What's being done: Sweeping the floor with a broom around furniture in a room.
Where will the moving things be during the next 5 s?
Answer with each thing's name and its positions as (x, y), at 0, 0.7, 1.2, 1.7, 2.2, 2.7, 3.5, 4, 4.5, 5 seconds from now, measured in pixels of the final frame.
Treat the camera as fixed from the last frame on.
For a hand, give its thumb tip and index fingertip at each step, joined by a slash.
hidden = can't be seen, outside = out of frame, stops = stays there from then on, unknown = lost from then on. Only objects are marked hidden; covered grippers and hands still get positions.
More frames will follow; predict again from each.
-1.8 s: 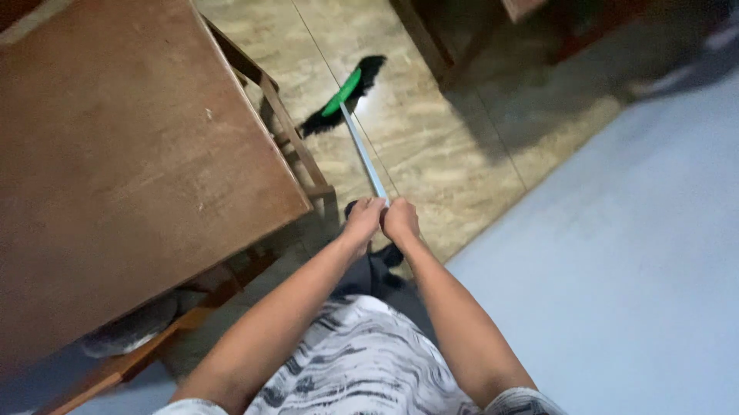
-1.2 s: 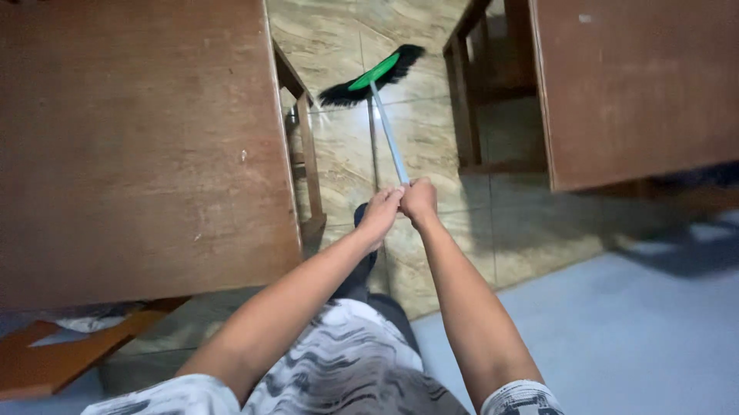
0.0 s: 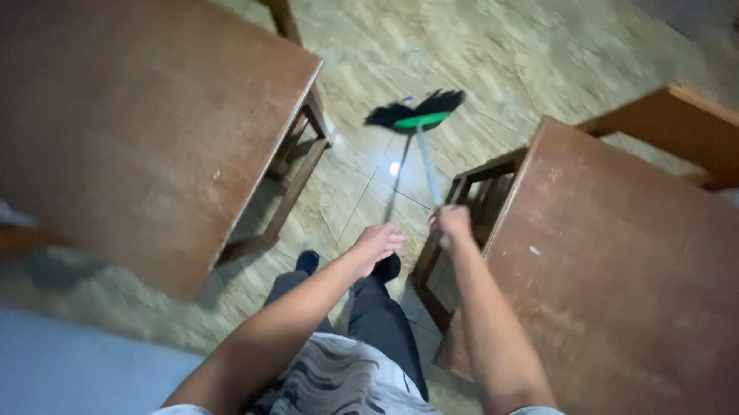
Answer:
green broom with black bristles and grey handle: (426, 156) (431, 206) outside outside outside (332, 328) (332, 330) outside outside (218, 391)
left hand: (393, 224)/(399, 230) (409, 271)/(415, 260) outside/(346, 386) outside (319, 408)/(299, 404) (366, 341)/(362, 326) (343, 342)/(340, 324) outside/(209, 404) outside (255, 401)/(257, 380)
right hand: (439, 206)/(432, 210) (477, 275)/(482, 269) outside outside outside (398, 312)/(389, 303) (383, 331)/(390, 321) outside (171, 404)/(171, 403) (286, 387)/(282, 385)

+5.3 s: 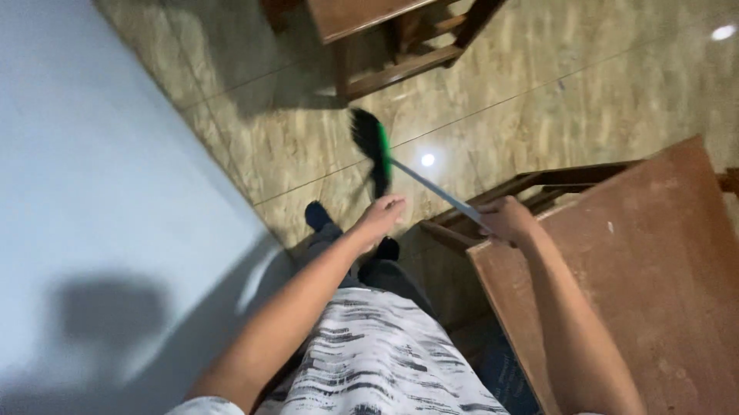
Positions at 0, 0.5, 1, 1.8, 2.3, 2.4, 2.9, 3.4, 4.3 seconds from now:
green broom with black bristles and grey handle: (421, 180) (512, 197) (361, 197) (173, 86) (206, 132) (230, 141) (412, 186) (384, 209) (489, 174)
left hand: (404, 203)/(406, 201) (437, 217)/(438, 211) (381, 216)/(375, 195) (196, 138)/(208, 133) (246, 157)/(260, 159) (272, 163)/(284, 165) (369, 198)/(376, 194) (357, 229)/(361, 229) (393, 200)/(399, 203)
right hand: (476, 216)/(470, 210) (548, 240)/(546, 239) (433, 210)/(434, 198) (222, 115)/(218, 123) (252, 156)/(263, 162) (283, 170)/(289, 173) (465, 212)/(462, 213) (448, 255)/(445, 244) (507, 210)/(512, 209)

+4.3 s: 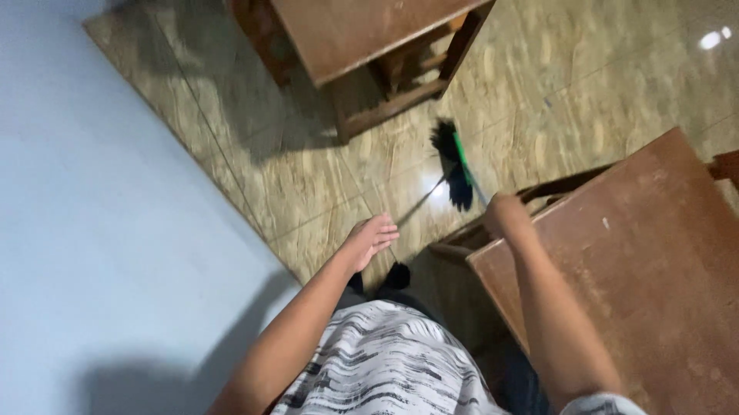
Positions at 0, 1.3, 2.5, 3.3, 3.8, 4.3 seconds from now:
green broom with black bristles and grey handle: (472, 184) (510, 76) (405, 158) (378, 332) (371, 252) (380, 170)
left hand: (382, 215)/(391, 219) (443, 84)/(445, 99) (359, 193)/(388, 212) (326, 223)/(345, 231) (345, 206)/(355, 210) (343, 195)/(338, 194)
right hand: (495, 216)/(500, 215) (528, 129)/(535, 138) (363, 228)/(379, 229) (320, 333)/(323, 333) (310, 256)/(309, 258) (318, 184)/(319, 187)

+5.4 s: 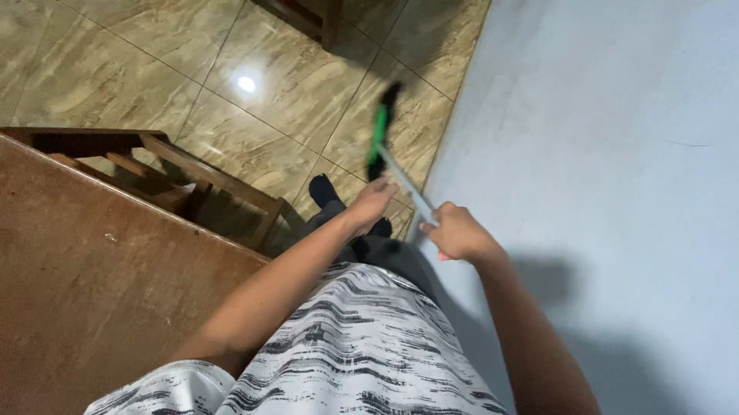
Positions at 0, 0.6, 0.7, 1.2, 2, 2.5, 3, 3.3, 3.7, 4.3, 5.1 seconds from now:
green broom with black bristles and grey handle: (400, 175) (469, 206) (487, 223) (375, 207) (300, 156) (168, 21) outside outside outside outside outside
left hand: (394, 185)/(393, 181) (425, 189)/(425, 198) (428, 195)/(428, 199) (390, 219)/(398, 222) (361, 146)/(370, 153) (218, 67)/(239, 74) outside outside outside outside outside
right hand: (420, 222)/(440, 220) (518, 254)/(519, 256) (517, 257)/(530, 265) (404, 237)/(422, 248) (357, 175)/(367, 185) (229, 36)/(241, 50) outside outside outside outside outside

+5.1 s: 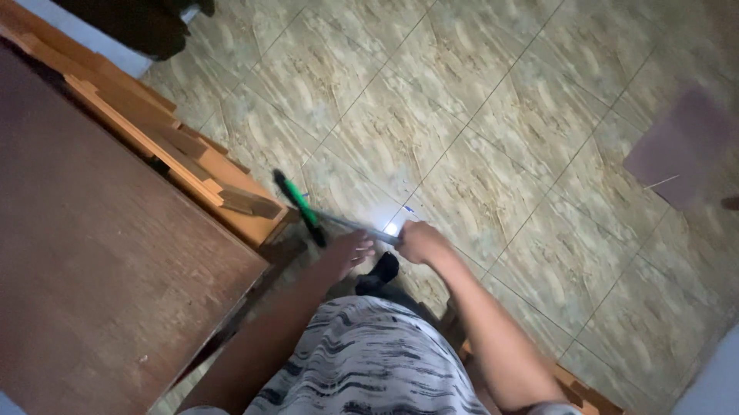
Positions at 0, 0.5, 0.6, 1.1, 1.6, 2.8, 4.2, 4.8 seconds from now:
green broom with black bristles and grey handle: (341, 220) (421, 185) (419, 185) (354, 203) (405, 183) (294, 109) (248, 57) (267, 127)
left hand: (362, 234)/(368, 236) (378, 225)/(383, 232) (382, 221)/(387, 230) (372, 218)/(374, 225) (370, 221)/(378, 229) (349, 138)/(333, 113) (291, 117)/(296, 119) (279, 123)/(293, 129)
right hand: (398, 245)/(406, 237) (465, 222)/(477, 223) (464, 225)/(480, 227) (409, 236)/(412, 232) (453, 225)/(458, 224) (359, 118)/(361, 115) (294, 33)/(293, 45) (281, 123)/(281, 127)

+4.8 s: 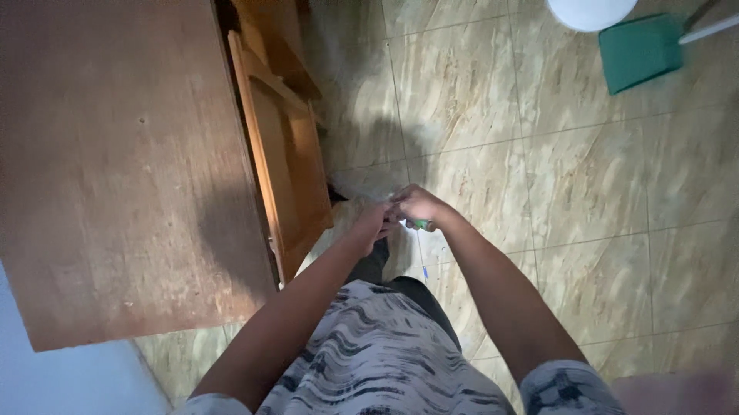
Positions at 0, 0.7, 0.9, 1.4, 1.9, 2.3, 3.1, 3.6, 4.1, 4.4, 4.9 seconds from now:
green broom with black bristles and grey handle: (375, 201) (468, 249) (490, 280) (401, 261) (511, 287) (449, 207) (436, 114) outside outside outside outside
left hand: (388, 203)/(396, 212) (445, 256)/(450, 257) (449, 271)/(454, 276) (425, 310)/(431, 304) (445, 279)/(452, 277) (459, 235)/(461, 239) (403, 138)/(415, 140) (358, 20)/(376, 26) (391, 4)/(403, 16) outside/(415, 5) outside
right hand: (391, 212)/(387, 210) (513, 298)/(502, 293) (519, 323)/(512, 327) (435, 301)/(427, 298) (523, 325)/(516, 331) (482, 264)/(474, 254) (471, 165)/(468, 160) (360, 21)/(374, 25) outside/(414, 4) outside outside

